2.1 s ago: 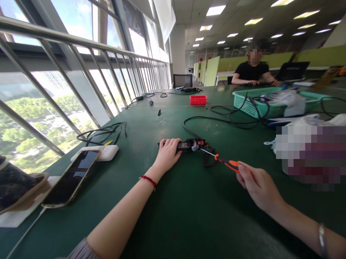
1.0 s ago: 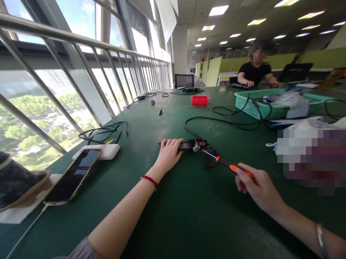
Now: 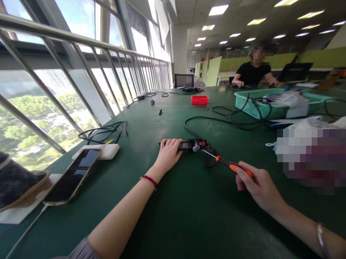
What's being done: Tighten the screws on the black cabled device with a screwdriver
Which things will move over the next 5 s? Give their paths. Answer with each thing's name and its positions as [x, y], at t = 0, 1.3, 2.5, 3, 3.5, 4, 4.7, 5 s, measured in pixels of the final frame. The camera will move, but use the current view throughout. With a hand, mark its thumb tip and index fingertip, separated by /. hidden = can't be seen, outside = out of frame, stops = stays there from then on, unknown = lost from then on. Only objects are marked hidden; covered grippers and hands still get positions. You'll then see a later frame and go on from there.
right hand: [234, 169]/[237, 183] [234, 169]/[236, 173] [234, 168]/[235, 168] [233, 169]/[236, 171] [237, 166]/[236, 170] [235, 166]/[233, 170] [236, 165]/[236, 163] [240, 162]/[236, 175]

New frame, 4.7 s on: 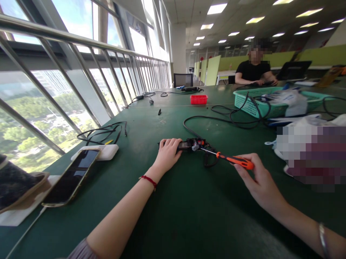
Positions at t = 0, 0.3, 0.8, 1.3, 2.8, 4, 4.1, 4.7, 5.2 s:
right hand: [235, 165]/[236, 163] [239, 162]/[236, 174] [238, 161]/[236, 169] [238, 166]/[235, 164] [235, 168]/[235, 169] [235, 167]/[235, 163] [235, 166]/[233, 167] [236, 165]/[236, 165] [235, 167]/[238, 176]

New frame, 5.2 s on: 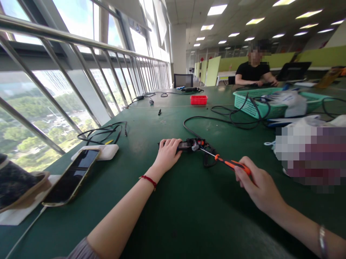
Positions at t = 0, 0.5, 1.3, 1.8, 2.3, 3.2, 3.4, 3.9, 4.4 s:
orange and black screwdriver: [225, 162] [225, 161] [226, 159] [226, 161] [226, 162] [215, 173] [214, 176] [213, 177] [211, 177]
black cabled device: [183, 145] [182, 145] [182, 146] [181, 148] [181, 148] [161, 146] [142, 144] [116, 142] [132, 138]
left hand: [180, 150]/[182, 143] [180, 150]/[182, 142] [180, 151]/[182, 145] [179, 154]/[181, 146] [185, 152]/[184, 143] [165, 149]/[162, 145] [149, 143]/[144, 139] [123, 140]/[118, 138] [136, 139]/[134, 133]
right hand: [235, 167]/[238, 176] [238, 165]/[242, 178] [236, 167]/[237, 169] [235, 168]/[236, 169] [235, 168]/[233, 170] [225, 182]/[224, 182] [224, 184]/[221, 182] [224, 185]/[219, 181] [223, 185]/[218, 180]

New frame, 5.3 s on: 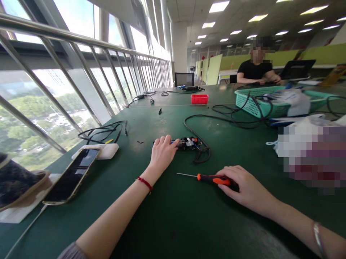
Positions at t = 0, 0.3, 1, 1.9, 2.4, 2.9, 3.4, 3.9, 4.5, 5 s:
orange and black screwdriver: [209, 178] [209, 178] [209, 179] [231, 167] [226, 166] [228, 170] [227, 172] [224, 174] [222, 174] [221, 175]
black cabled device: [177, 144] [180, 141] [186, 139] [186, 139] [186, 139] [186, 143] stops
small black screw: [141, 142] [141, 142] [141, 141] hidden hidden hidden hidden hidden hidden [188, 161]
left hand: [175, 148]/[178, 140] [175, 145]/[180, 136] [138, 144]/[141, 139] [177, 154]/[182, 154] [177, 154]/[180, 156] [177, 152]/[180, 153] [185, 147]/[190, 146] [185, 148]/[190, 147] [186, 150]/[194, 149] [181, 163]/[187, 162]
right hand: [220, 185]/[216, 181] [219, 185]/[215, 180] [221, 186]/[215, 182] [244, 182]/[241, 169] [240, 172]/[231, 164] [247, 165]/[237, 166] [245, 167]/[237, 166] [242, 170]/[233, 168] [239, 173]/[230, 170] [238, 173]/[229, 171]

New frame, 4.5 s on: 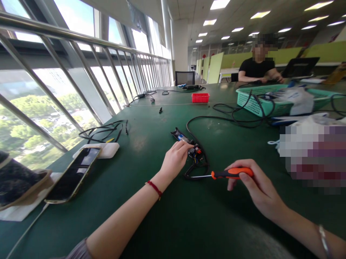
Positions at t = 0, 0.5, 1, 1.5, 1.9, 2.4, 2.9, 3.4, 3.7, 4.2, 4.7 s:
orange and black screwdriver: [223, 174] [222, 174] [220, 174] [220, 174] [220, 175] [221, 179] [237, 166] [230, 142] [226, 148] [229, 148] [230, 148]
left hand: [186, 150]/[194, 148] [181, 162]/[188, 162] [188, 151]/[193, 150] [190, 152]/[194, 153] [188, 153]/[192, 153] [181, 148]/[185, 134] [182, 148]/[183, 137] [186, 146]/[182, 138] [185, 147]/[183, 140] stops
right hand: [241, 173]/[231, 170] [239, 173]/[230, 170] [238, 174]/[229, 170] [237, 174]/[229, 170] [235, 174]/[228, 170] [231, 183]/[228, 178] [246, 163]/[248, 161] [238, 141]/[244, 140] [233, 151]/[238, 146] [235, 148]/[240, 145] [235, 148]/[241, 145]

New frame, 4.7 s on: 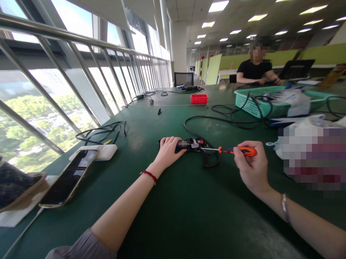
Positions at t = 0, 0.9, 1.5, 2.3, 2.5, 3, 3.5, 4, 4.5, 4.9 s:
orange and black screwdriver: [228, 150] [225, 151] [216, 157] [219, 157] [218, 154] [221, 157] [216, 156] [217, 161] [217, 159] [217, 156]
left hand: [185, 150]/[182, 143] [182, 149]/[180, 142] [176, 150]/[177, 144] stops
right hand: [234, 150]/[239, 148] [237, 151]/[233, 150] [226, 162]/[227, 155] [230, 154]/[237, 165] [229, 159]/[234, 155] [237, 155]/[236, 170] [225, 164]/[224, 161] [228, 164]/[232, 174] [226, 163]/[232, 170] [225, 163]/[228, 159]

